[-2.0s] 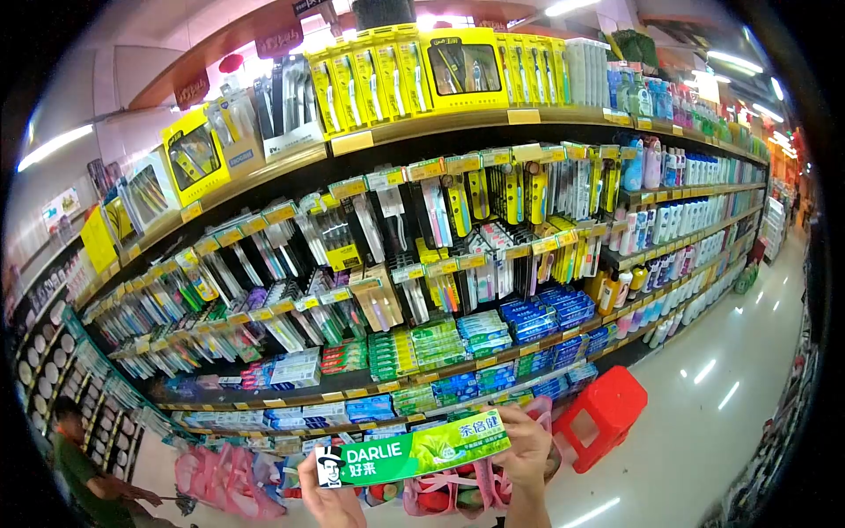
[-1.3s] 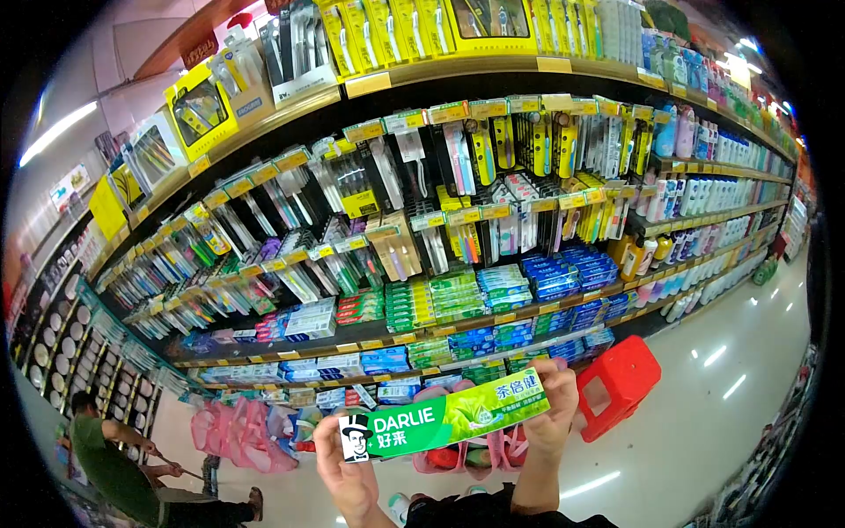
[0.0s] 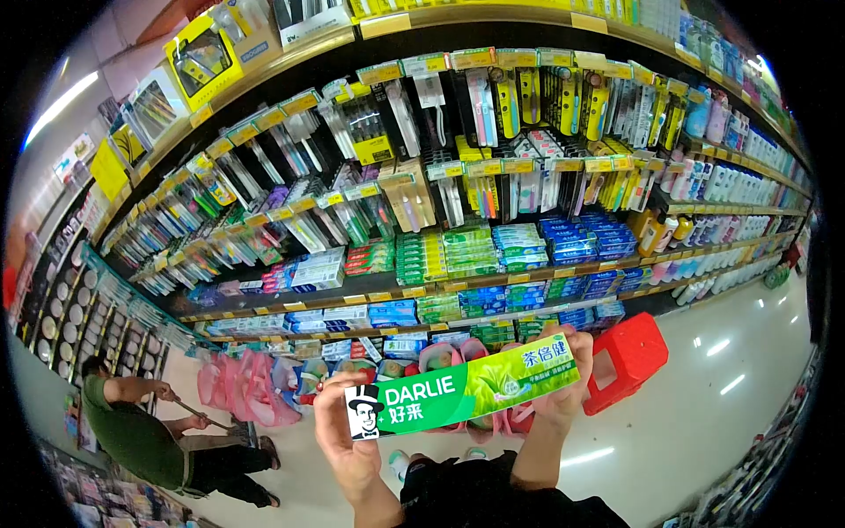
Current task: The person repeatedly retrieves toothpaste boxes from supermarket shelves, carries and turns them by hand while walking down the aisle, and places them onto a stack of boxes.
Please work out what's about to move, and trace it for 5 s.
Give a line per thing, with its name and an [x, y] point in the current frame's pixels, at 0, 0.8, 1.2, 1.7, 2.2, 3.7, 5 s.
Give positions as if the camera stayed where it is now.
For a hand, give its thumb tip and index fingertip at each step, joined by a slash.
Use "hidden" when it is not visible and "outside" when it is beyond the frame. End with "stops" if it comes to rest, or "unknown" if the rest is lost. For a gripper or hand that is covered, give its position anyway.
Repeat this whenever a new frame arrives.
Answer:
green Darlie toothpaste box: [467, 392] [448, 393] [444, 394] [437, 389] [431, 390] [258, 333] [245, 288]
left hand: [368, 446]/[340, 380] [348, 455]/[325, 387] [346, 452]/[320, 387] [340, 445]/[318, 381] [334, 442]/[314, 385] [190, 350]/[207, 331] [194, 324]/[196, 313]
right hand: [559, 397]/[566, 338] [544, 396]/[547, 345] [536, 392]/[546, 346] [534, 396]/[541, 340] [533, 393]/[537, 339] [343, 302]/[352, 306] [294, 264]/[321, 248]

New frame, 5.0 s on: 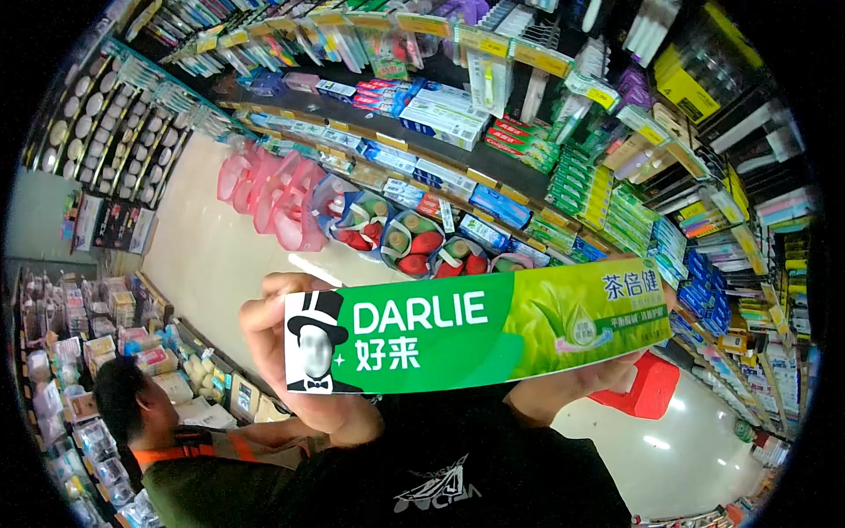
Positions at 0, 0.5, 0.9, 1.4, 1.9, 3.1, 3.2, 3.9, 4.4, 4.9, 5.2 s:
green Darlie toothpaste box: [491, 329] [246, 204] [159, 193] [140, 198] [116, 177] [103, 243] [105, 247] [97, 242] [89, 228] [87, 222] [82, 221]
left hand: [304, 408]/[279, 295] [145, 282]/[167, 229] [105, 253]/[119, 229] [99, 251]/[109, 235] [85, 219]/[93, 214] [94, 269]/[95, 272] [100, 274]/[100, 277] [91, 265]/[98, 271] [80, 246]/[87, 250] [79, 240]/[85, 242] [75, 238]/[80, 240]
right hand: [633, 353]/[644, 284] [397, 159]/[429, 146] [221, 154]/[259, 128] [185, 150]/[211, 140] [145, 140]/[165, 119] [110, 218]/[117, 213] [108, 222]/[115, 216] [98, 220]/[102, 216] [92, 210]/[98, 205] [91, 206]/[96, 203] [86, 205]/[89, 203]

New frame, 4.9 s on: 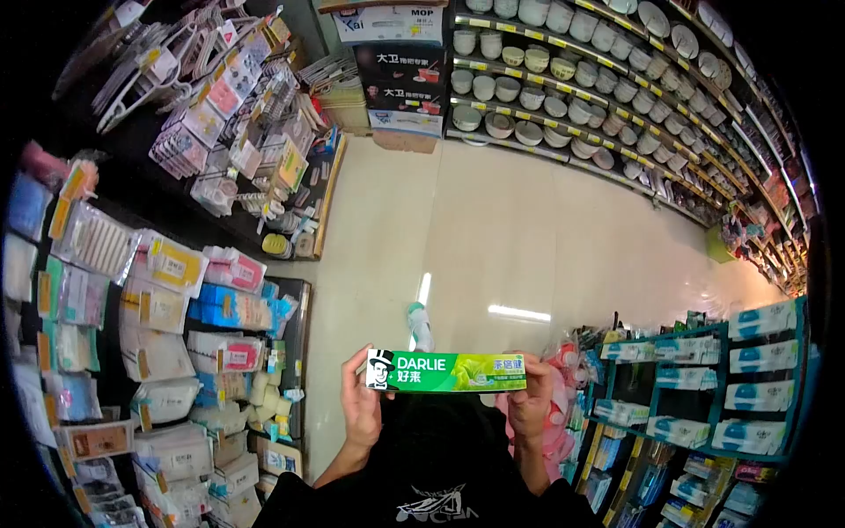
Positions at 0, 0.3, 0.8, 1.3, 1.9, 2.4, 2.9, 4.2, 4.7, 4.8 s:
green Darlie toothpaste box: [448, 371] [434, 252] [446, 167] [481, 102] [513, 73] [465, 48] [410, 44] stops
left hand: [364, 386]/[363, 345] [348, 260]/[353, 238] [379, 161]/[380, 156] [435, 91]/[423, 97] [485, 62]/[468, 67] [435, 37]/[421, 43] [379, 38]/[370, 43] [370, 38]/[365, 48] [375, 35]/[370, 46] [377, 35]/[372, 46]
right hand: [517, 402]/[521, 364] [510, 282]/[509, 254] [505, 186]/[511, 178] [524, 117]/[522, 112] [547, 83]/[538, 84] [498, 60]/[493, 57] [444, 50]/[442, 48] [434, 43]/[431, 43] [437, 41]/[437, 42] [439, 42]/[438, 42]

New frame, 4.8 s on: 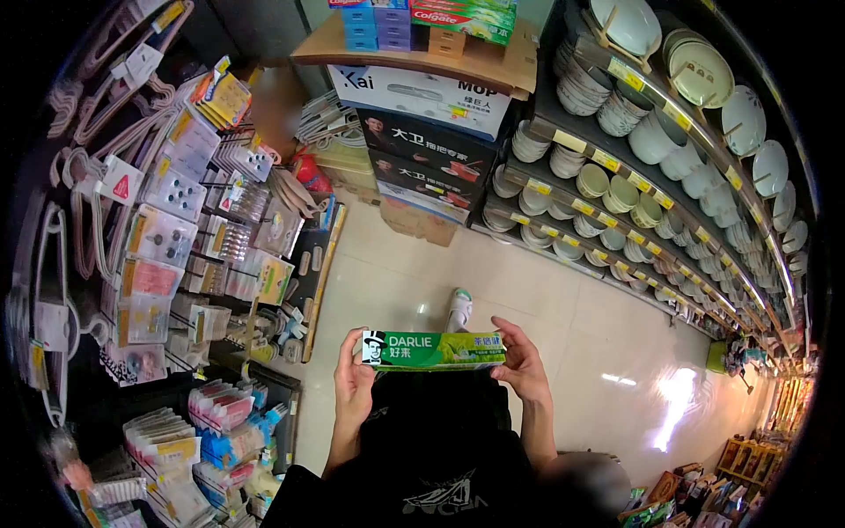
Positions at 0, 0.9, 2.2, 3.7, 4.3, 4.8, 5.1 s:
green Darlie toothpaste box: [434, 348] [517, 223] [481, 46] outside outside outside outside
left hand: [366, 364]/[360, 328] [462, 207]/[448, 184] [458, 34]/[421, 25] outside outside outside outside
right hand: [490, 375]/[493, 326] [570, 256]/[572, 221] [522, 69]/[539, 52] [504, 10]/[524, 12] [494, 13]/[519, 9] [487, 14]/[511, 4] [487, 16]/[510, 3]

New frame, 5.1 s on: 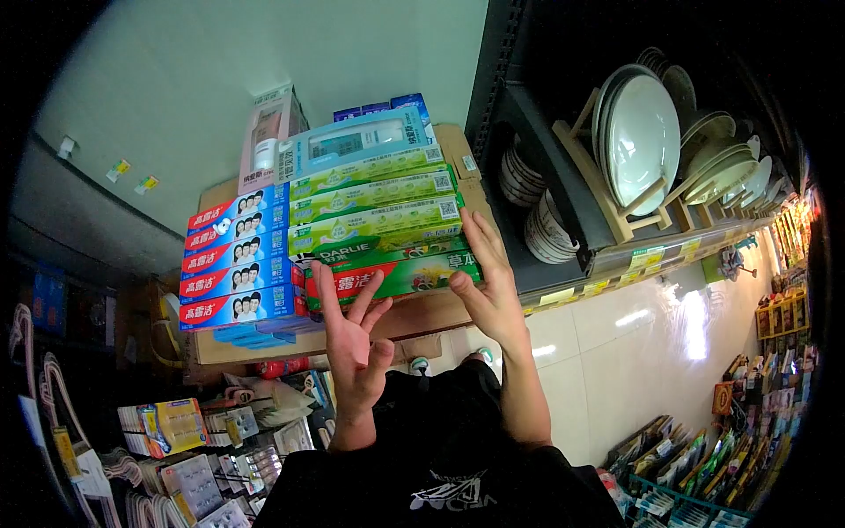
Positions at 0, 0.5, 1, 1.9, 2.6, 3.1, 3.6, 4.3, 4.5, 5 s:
left hand: [387, 344]/[320, 266] [379, 346]/[319, 268] [385, 363]/[343, 280] [431, 405]/[429, 396] [468, 405]/[478, 405] [582, 527]/[587, 498] outside outside outside outside
right hand: [442, 279]/[464, 212] [455, 286]/[481, 214] [483, 301]/[496, 256] [440, 420]/[447, 398] [461, 458]/[464, 450] [526, 511]/[523, 494] outside/[569, 526] outside outside outside

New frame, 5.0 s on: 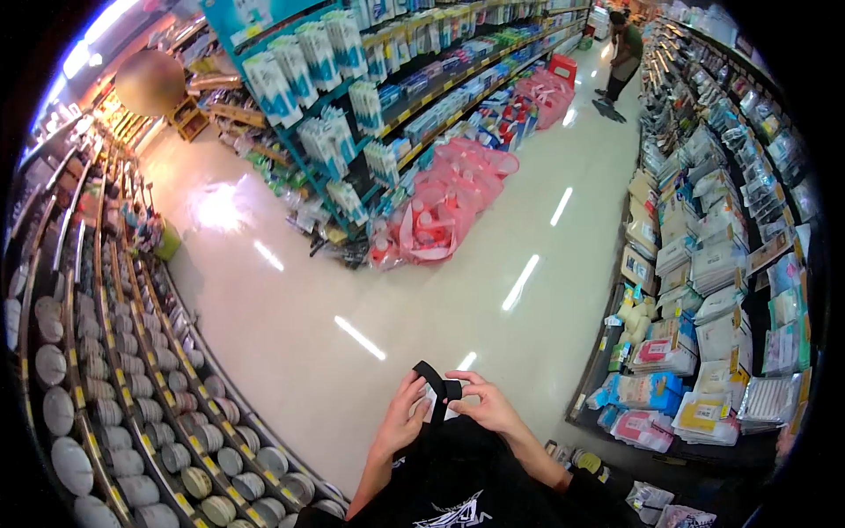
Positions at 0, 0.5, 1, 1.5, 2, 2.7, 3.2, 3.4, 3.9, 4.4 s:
left hand: [427, 401]/[423, 376] [420, 318]/[413, 292] [467, 226]/[465, 221] [552, 192]/[552, 185] [590, 166]/[590, 164] [608, 140]/[607, 140] [621, 136]/[618, 137] [631, 129]/[628, 129] [634, 110]/[632, 109] [618, 79]/[617, 76]
right hand: [450, 405]/[447, 400] [469, 358]/[458, 350] [535, 238]/[509, 233] [596, 185]/[582, 171] [611, 156]/[610, 150] [629, 143]/[624, 143] [630, 140]/[625, 139] [641, 140]/[637, 138] [641, 118]/[637, 115] [630, 78]/[624, 77]

